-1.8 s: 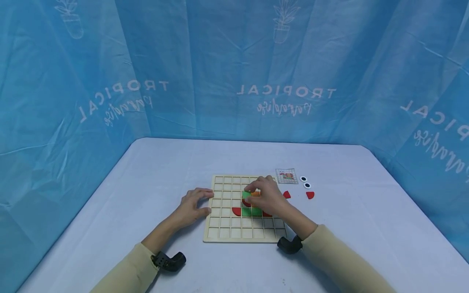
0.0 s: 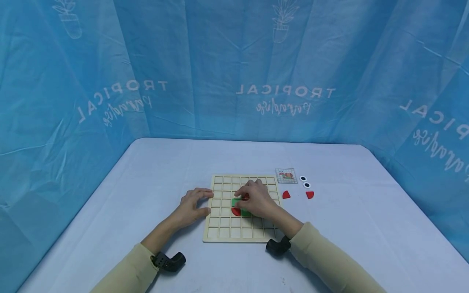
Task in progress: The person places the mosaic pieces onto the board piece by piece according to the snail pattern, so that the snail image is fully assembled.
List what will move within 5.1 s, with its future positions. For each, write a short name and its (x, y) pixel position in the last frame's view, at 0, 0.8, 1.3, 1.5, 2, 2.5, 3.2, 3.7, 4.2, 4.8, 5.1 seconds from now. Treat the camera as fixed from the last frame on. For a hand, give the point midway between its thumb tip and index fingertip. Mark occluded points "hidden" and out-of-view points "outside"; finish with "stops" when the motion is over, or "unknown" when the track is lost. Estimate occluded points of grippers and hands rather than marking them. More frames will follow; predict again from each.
red quarter-circle tile: (310, 195) (310, 195) (310, 195) (310, 194) (306, 195) (296, 192) (243, 187) (235, 187) (236, 190) (234, 193) (235, 195)
right hand: (230, 200) (284, 190) (305, 194) (306, 195) (299, 195) (289, 192) (236, 188) (228, 188) (228, 192) (227, 193) (231, 189)

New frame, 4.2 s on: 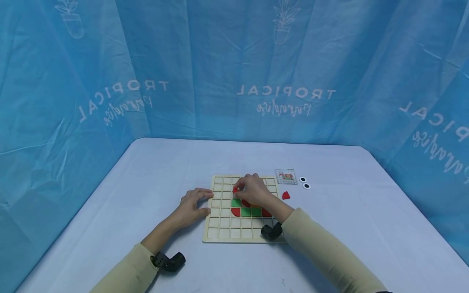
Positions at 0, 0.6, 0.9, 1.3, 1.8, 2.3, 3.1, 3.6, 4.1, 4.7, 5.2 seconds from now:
red quarter-circle tile: (286, 195) (286, 195) (286, 195) (286, 196) (285, 196) (286, 195) (281, 193) (247, 188) (228, 187) (226, 193) (227, 194)
right hand: (229, 192) (227, 194) (231, 189) (252, 184) (278, 191) (280, 195) (276, 193) (243, 189) (224, 188) (223, 193) (223, 195)

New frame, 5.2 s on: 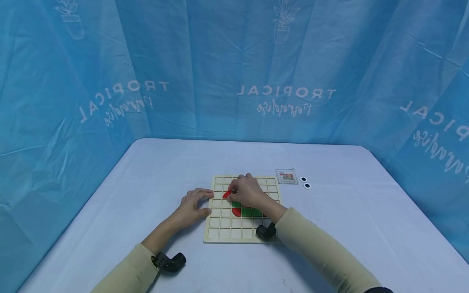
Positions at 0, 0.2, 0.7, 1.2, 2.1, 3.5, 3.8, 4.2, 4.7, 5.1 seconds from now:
round black-and-white eye tile: (307, 186) (307, 186) (307, 186) (307, 185) (307, 185) (246, 182) (237, 182) (235, 185) stops
right hand: (223, 195) (224, 194) (250, 179) (291, 179) (302, 186) (241, 182) (232, 182) (230, 185) stops

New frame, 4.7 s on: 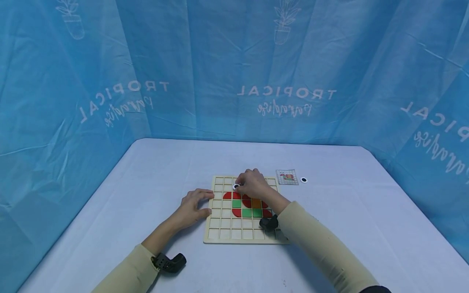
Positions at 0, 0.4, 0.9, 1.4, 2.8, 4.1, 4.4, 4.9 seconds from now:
round black-and-white eye tile: (303, 180) (303, 180) (303, 180) hidden (303, 179) (237, 180) (230, 182) (227, 185)
right hand: (231, 187) (231, 187) (248, 175) (285, 172) (298, 180) (232, 181) (225, 183) (222, 186)

